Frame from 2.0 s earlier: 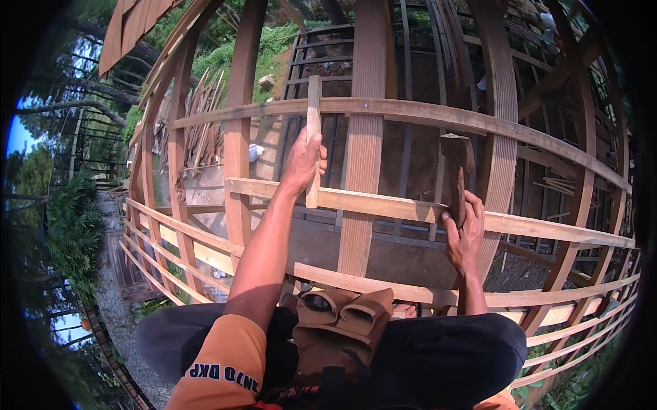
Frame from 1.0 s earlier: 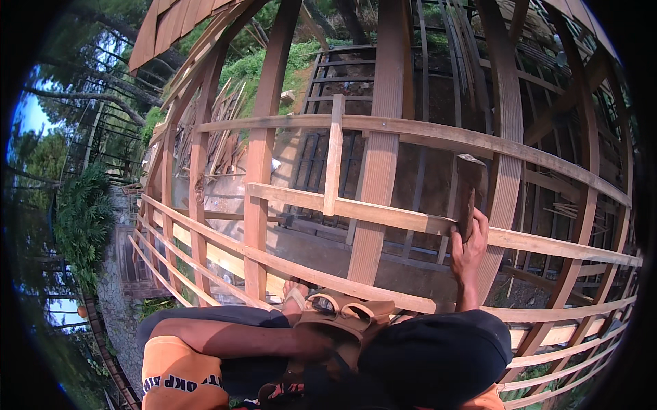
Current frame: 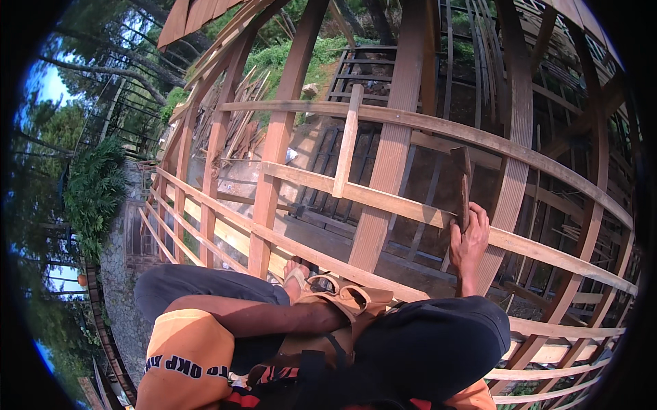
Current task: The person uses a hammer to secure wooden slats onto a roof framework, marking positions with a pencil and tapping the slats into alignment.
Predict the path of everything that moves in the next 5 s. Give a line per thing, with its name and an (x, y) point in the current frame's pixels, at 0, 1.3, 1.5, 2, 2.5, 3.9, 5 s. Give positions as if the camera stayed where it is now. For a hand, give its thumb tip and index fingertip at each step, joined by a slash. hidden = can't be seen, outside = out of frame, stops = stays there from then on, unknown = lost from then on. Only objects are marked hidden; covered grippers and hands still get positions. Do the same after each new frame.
hammer with wooden handle: (463, 184) (481, 190) (480, 190) (482, 186) (478, 189) (468, 190) (471, 187)
short notched wooden spacer stick: (348, 140) (326, 169) (307, 210) (317, 206) stops
left hand: (329, 328)/(325, 327) (332, 155)/(340, 166) (306, 194)/(320, 208) (319, 194)/(327, 209) (319, 193)/(326, 208) (320, 195)/(329, 209) (313, 197)/(323, 210)

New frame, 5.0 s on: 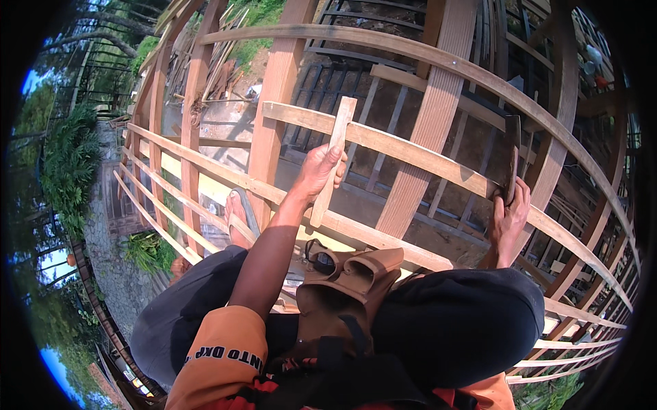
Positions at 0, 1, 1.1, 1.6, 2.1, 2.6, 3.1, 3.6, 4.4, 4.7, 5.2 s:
hammer with wooden handle: (512, 159) (514, 160) (514, 159) (510, 160) (509, 161) (505, 162) (504, 163) (500, 168) (490, 169) (474, 153) (518, 142)
short notched wooden spacer stick: (333, 162) (291, 223) (290, 224) (288, 224) (284, 218) (341, 75) (349, 69) (348, 73) (345, 69) (334, 68) (497, 181)
left hand: (335, 147)/(342, 162) (290, 217)/(302, 227) (290, 218)/(300, 228) (290, 220)/(296, 224) (276, 212)/(294, 221) (343, 49)/(355, 76) (358, 45)/(363, 72) (355, 49)/(358, 77) (353, 46)/(358, 72) (337, 44)/(340, 66) (498, 195)/(493, 192)
right hand: (502, 197)/(512, 181) (506, 192)/(515, 179) (504, 193)/(514, 180) (501, 193)/(510, 181) (501, 198)/(511, 182) (497, 201)/(507, 183) (496, 204)/(508, 186) (492, 209)/(506, 188) (490, 208)/(503, 190) (476, 196)/(496, 181) (496, 191)/(500, 182)

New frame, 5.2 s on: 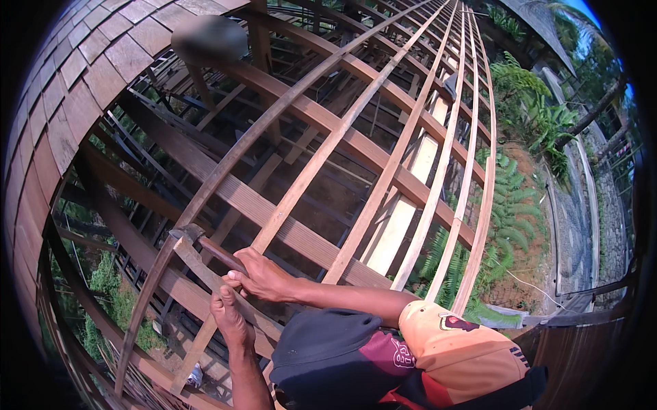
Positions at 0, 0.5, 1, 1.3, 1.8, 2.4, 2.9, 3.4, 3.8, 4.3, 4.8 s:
hammer with wooden handle: (205, 244) (200, 273) (198, 279) (193, 280) (200, 275) (207, 266) stops
short notched wooden spacer stick: (218, 284) (234, 280) (341, 195) (321, 197) (324, 198) (315, 203) (315, 203) (314, 202) (314, 202) (387, 207) (389, 214)
left hand: (222, 290)/(233, 281) (242, 294)/(251, 269) (222, 276)/(221, 270) (220, 278)/(220, 273) (227, 278)/(226, 272) (230, 275)/(230, 269) (230, 272)/(230, 267) unknown
right hand: (238, 273)/(240, 260) (264, 319)/(253, 284) (339, 197)/(328, 201) (324, 202)/(332, 207) (327, 205)/(333, 206) (320, 217)/(327, 205) (319, 216)/(329, 208) (319, 217)/(327, 209) (321, 217)/(328, 209) (394, 218)/(399, 217) (399, 232)/(404, 230)

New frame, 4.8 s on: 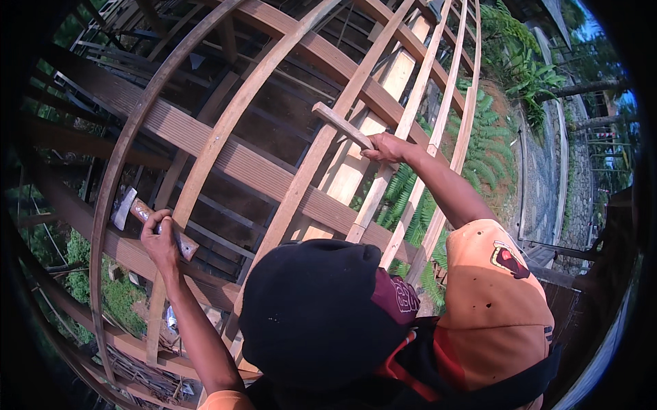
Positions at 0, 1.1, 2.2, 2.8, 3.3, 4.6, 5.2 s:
short notched wooden spacer stick: (351, 132) (404, 171) (419, 204) (419, 203) (421, 203) (435, 201) (435, 201)
long wooden slat: (452, 179) (452, 179) (452, 179) (447, 210) (446, 210) (445, 202) (437, 200)
right hand: (363, 154)/(368, 152) (409, 183)/(412, 176) (428, 219)/(429, 209) (429, 222)/(430, 212) (430, 222)/(433, 212) (429, 215)/(433, 210) (429, 211)/(427, 214)

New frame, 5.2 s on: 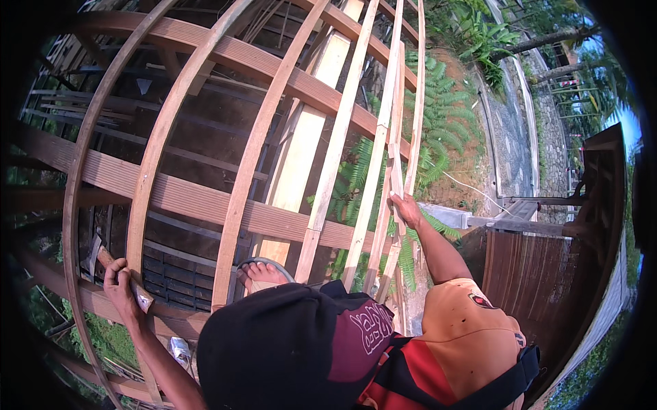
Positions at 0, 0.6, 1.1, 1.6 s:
right hand: (392, 195)/(392, 198) (393, 206)/(401, 192) (406, 205)/(410, 199) (406, 204)/(409, 199)

